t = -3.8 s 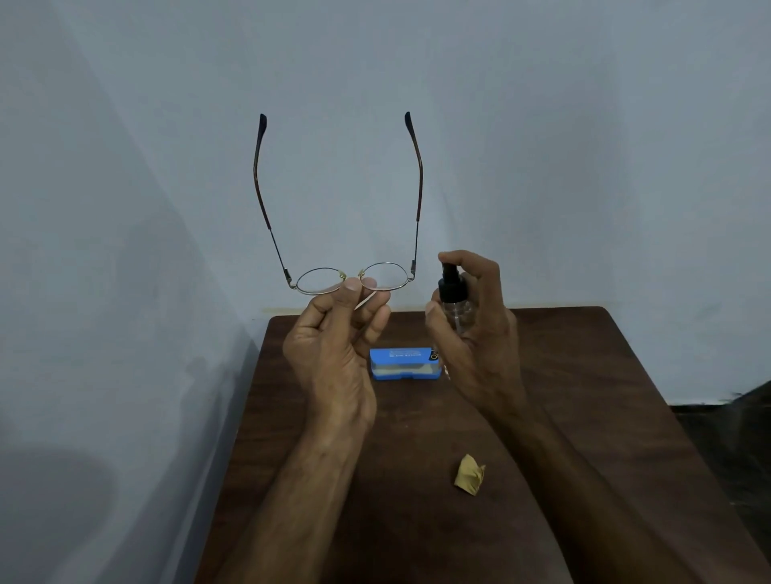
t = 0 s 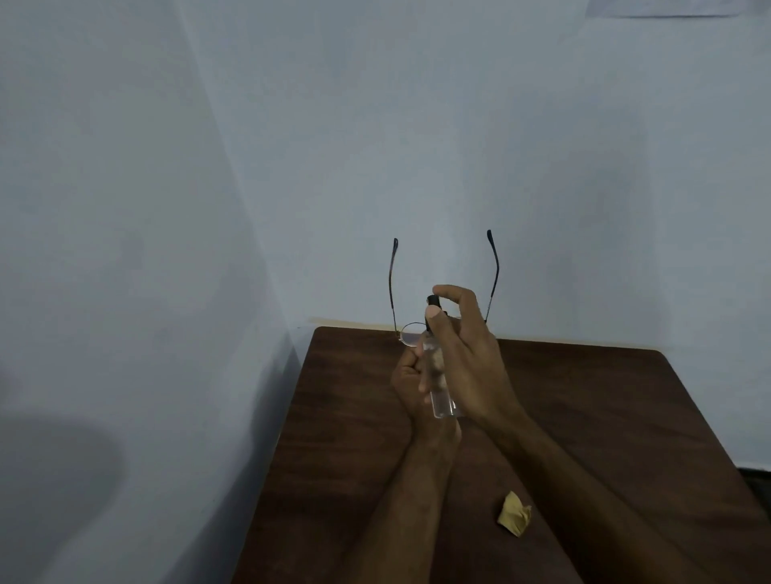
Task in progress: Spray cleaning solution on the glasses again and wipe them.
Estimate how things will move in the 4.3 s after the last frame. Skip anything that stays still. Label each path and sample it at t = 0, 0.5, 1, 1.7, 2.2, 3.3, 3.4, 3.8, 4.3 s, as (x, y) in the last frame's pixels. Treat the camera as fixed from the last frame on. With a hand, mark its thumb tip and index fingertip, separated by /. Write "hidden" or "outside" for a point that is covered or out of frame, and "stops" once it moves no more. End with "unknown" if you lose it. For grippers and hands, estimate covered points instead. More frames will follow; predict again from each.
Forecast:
wire-frame glasses: hidden (448, 343) (470, 372) (462, 386) (476, 387) (471, 386) (472, 389) (473, 395) (467, 375)
clear spray bottle with black nozzle: (438, 361) (603, 465) (603, 483) stops
yellow cleaning cloth: (514, 514) (514, 514) (514, 514) (511, 493) (527, 399) (522, 400) (526, 396) (554, 324) (515, 384)
right hand: (432, 305)/(430, 291) (588, 447)/(589, 442) (573, 501)/(608, 482) (511, 483)/(508, 491) (529, 398)/(530, 388) (523, 400)/(528, 390) (526, 394)/(532, 385) (561, 317)/(554, 319) (515, 386)/(520, 374)

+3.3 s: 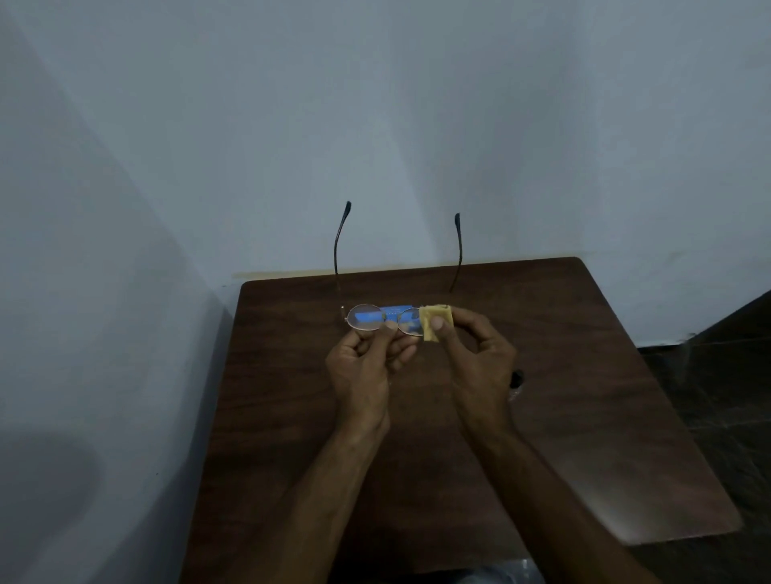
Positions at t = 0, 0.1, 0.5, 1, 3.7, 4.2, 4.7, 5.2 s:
wire-frame glasses: (389, 317) (391, 319) (393, 325) (383, 307) (387, 325) (388, 328) (388, 331) (366, 327)
yellow cleaning cloth: (435, 321) (438, 317) (457, 239) (428, 307) (359, 229) (334, 308) (345, 244) (427, 280)
right hand: (438, 322)/(442, 311) (440, 315)/(445, 306) (464, 231)/(460, 235) (430, 309)/(434, 297) (366, 225)/(368, 244) (335, 313)/(344, 316) (351, 234)/(348, 252) (436, 290)/(427, 285)

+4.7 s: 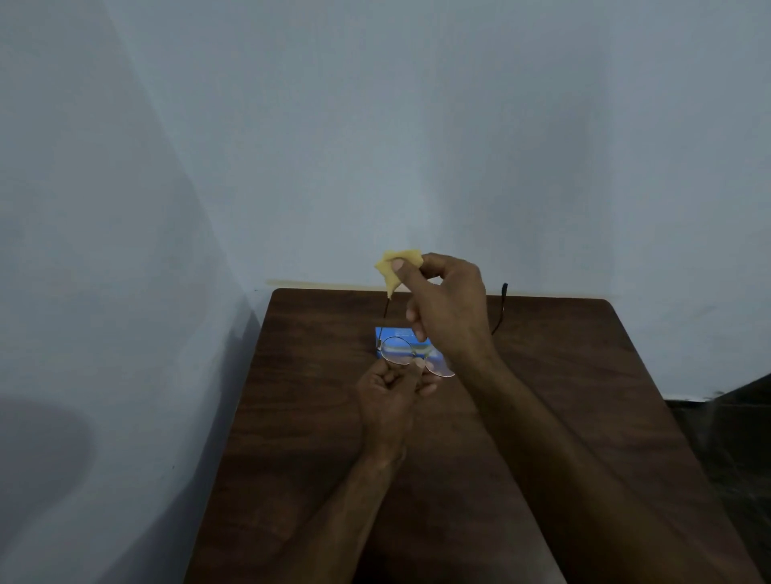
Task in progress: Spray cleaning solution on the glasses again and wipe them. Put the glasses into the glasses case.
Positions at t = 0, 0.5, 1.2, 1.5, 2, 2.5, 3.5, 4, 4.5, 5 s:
wire-frame glasses: (420, 354) (398, 347) (410, 354) (419, 359) (428, 361) (425, 361) (400, 357) (407, 345) (428, 315) (436, 325)
yellow cleaning cloth: (396, 267) (470, 309) (484, 454) stops
left hand: (421, 359)/(418, 363) (397, 354)/(398, 350) (409, 365)/(410, 358) (417, 367)/(419, 363) (429, 369)/(431, 363) (431, 372)/(435, 376) (399, 364)/(405, 363) (401, 365)/(406, 365) (379, 363)/(379, 352) (389, 354)/(391, 345)
right hand: (402, 258)/(396, 274) (477, 320)/(468, 314) (494, 462)/(484, 447) (507, 406)/(503, 391) (455, 353)/(452, 344) (457, 344)/(442, 333) (444, 381)/(440, 349) (442, 357)/(441, 348) (457, 329)/(458, 323) (463, 337)/(465, 332)

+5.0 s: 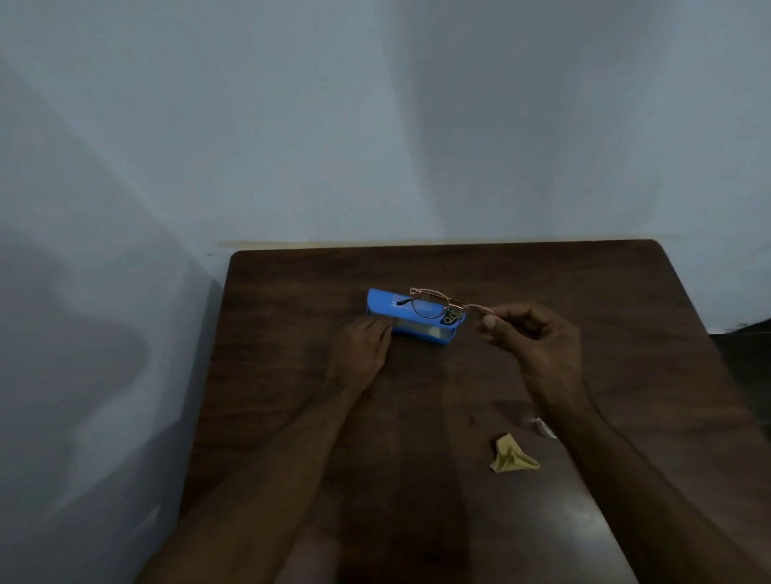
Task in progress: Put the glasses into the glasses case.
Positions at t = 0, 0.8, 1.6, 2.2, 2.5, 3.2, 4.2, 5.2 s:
wire-frame glasses: (451, 308) (422, 314) (407, 325) stops
yellow cleaning cloth: (512, 455) (512, 455) (512, 455) (512, 455) (512, 455) (503, 453) (513, 462) (465, 406)
left hand: (386, 334)/(388, 321) (402, 326)/(391, 283) (402, 330)/(388, 288) (400, 334)/(389, 302) (394, 339)/(385, 308) (472, 444)/(472, 420) (516, 469)/(516, 455) (455, 410)/(451, 397)
right hand: (490, 324)/(492, 314) (448, 310)/(449, 311) (432, 319)/(436, 317) (431, 328)/(436, 315) (431, 331)/(436, 316) (505, 460)/(504, 446) (515, 474)/(521, 488) (484, 413)/(491, 395)

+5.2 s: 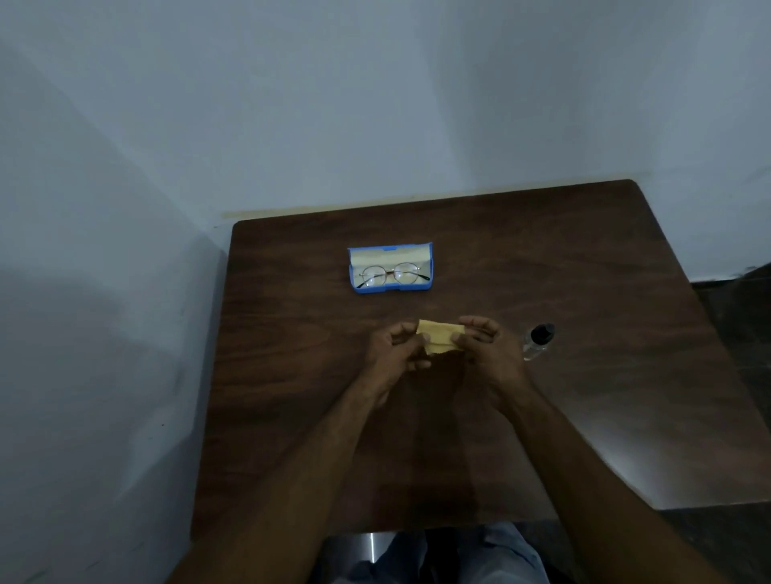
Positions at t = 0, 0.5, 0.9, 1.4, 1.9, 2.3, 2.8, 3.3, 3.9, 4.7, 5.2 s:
yellow cleaning cloth: (440, 336) (425, 320) (420, 320) (422, 314) (411, 314) (411, 320) (411, 329) (412, 324) (401, 321) (396, 272) (387, 272)
left hand: (428, 338)/(427, 328) (414, 318)/(412, 312) (406, 312)/(419, 314) (399, 300)/(405, 300) (398, 312)/(395, 302) (382, 311)/(404, 316) (398, 332)/(396, 301) (412, 323)/(407, 324) (396, 318)/(401, 315) (387, 273)/(382, 271) (381, 274)/(376, 272)
right hand: (453, 338)/(460, 323) (438, 320)/(439, 302) (429, 309)/(427, 298) (446, 292)/(432, 294) (419, 320)/(422, 297) (436, 321)/(429, 315) (422, 330)/(427, 314) (415, 321)/(415, 316) (405, 333)/(402, 324) (405, 268)/(401, 261) (401, 274)/(395, 273)

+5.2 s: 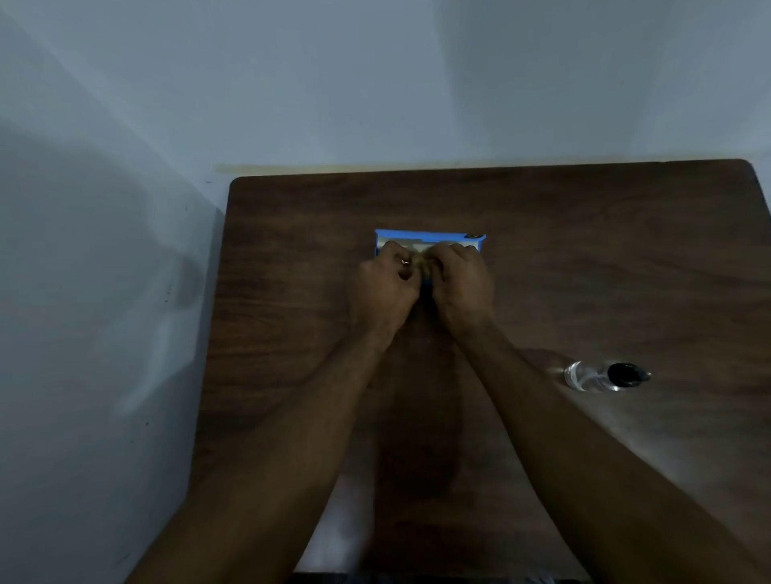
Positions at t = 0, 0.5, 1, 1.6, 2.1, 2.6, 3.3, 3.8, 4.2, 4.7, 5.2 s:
blue glasses case: (428, 249) (428, 249) (423, 260) (420, 270) (421, 270) (405, 188) stops
left hand: (414, 265)/(408, 261) (415, 266)/(408, 270) (370, 261)/(353, 255) (383, 254)/(369, 261) (381, 256)/(366, 250) (366, 175)/(356, 183) (363, 186)/(344, 187) (443, 335)/(425, 293) (455, 351)/(430, 307) stops
right hand: (440, 267)/(432, 265) (444, 275)/(440, 271) (485, 227)/(478, 241) (461, 266)/(473, 249) (462, 267)/(477, 259) (449, 200)/(454, 184) (443, 196)/(460, 177) (457, 297)/(472, 264) (482, 357)/(489, 327) (577, 412)/(613, 408) (570, 355)/(586, 356)

